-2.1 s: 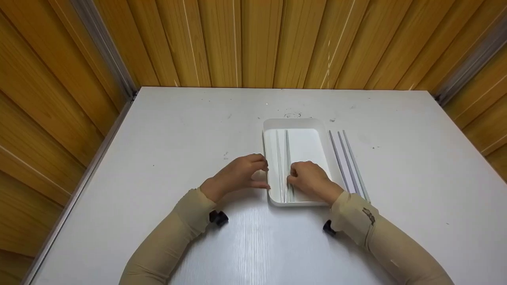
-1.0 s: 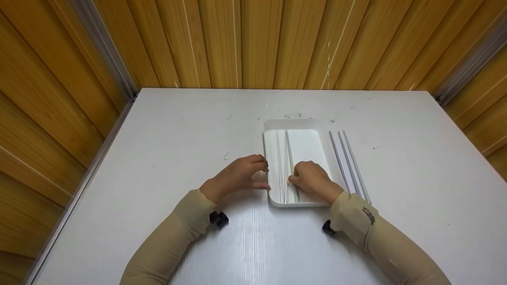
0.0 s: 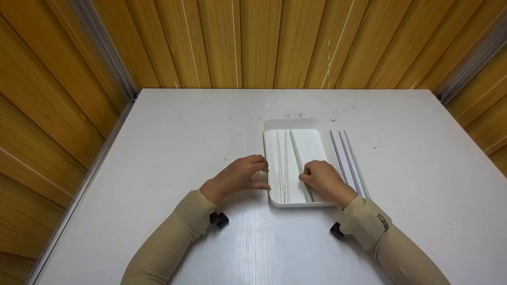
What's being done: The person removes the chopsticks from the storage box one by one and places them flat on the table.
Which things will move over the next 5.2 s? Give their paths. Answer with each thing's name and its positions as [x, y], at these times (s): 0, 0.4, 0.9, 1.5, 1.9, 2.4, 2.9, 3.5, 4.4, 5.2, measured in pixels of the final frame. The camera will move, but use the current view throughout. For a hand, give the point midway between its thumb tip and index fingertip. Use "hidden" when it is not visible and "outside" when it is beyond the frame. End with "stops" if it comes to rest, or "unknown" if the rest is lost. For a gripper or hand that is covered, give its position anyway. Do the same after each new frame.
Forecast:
pale green chopstick: [299, 165] [305, 163] [314, 162] [322, 160] [328, 160] [337, 158] [344, 157] [350, 158] [362, 163] [365, 166]
right hand: [311, 181] [316, 180] [322, 178] [332, 178] [338, 177] [348, 174] [354, 173] [361, 175] [373, 179] [375, 182]

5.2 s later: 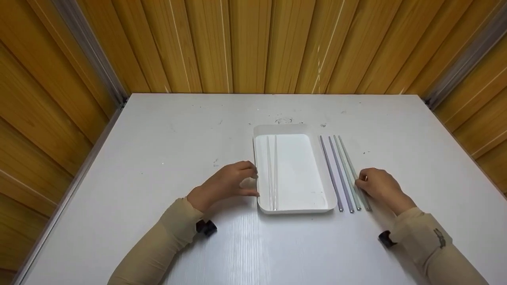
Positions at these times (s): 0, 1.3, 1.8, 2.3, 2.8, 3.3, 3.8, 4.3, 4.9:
right hand: [363, 188] [362, 178] [344, 167] [333, 165] [315, 169] [301, 172] [293, 177] [286, 181] [283, 184]

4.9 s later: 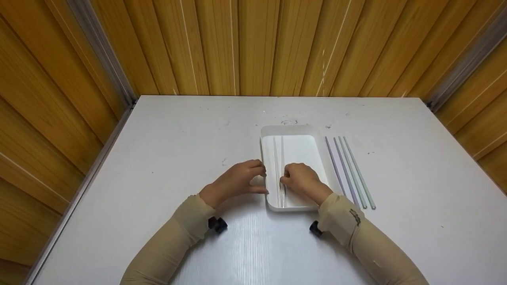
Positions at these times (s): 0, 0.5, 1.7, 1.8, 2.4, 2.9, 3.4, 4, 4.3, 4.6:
white chopstick: [283, 171] [283, 171] [290, 169] [291, 168] [300, 165] [306, 165] [317, 164] [330, 165] [335, 165] [344, 166]
right hand: [290, 183] [291, 184] [297, 179] [299, 179] [307, 176] [313, 175] [324, 175] [339, 173] [344, 175] [352, 176]

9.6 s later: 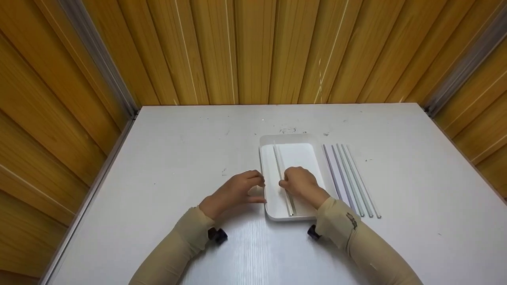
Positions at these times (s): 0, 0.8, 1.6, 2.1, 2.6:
white chopstick: [283, 178] [300, 171] [318, 168] [326, 168] [333, 169]
right hand: [290, 187] [307, 180] [326, 176] [334, 175] [341, 177]

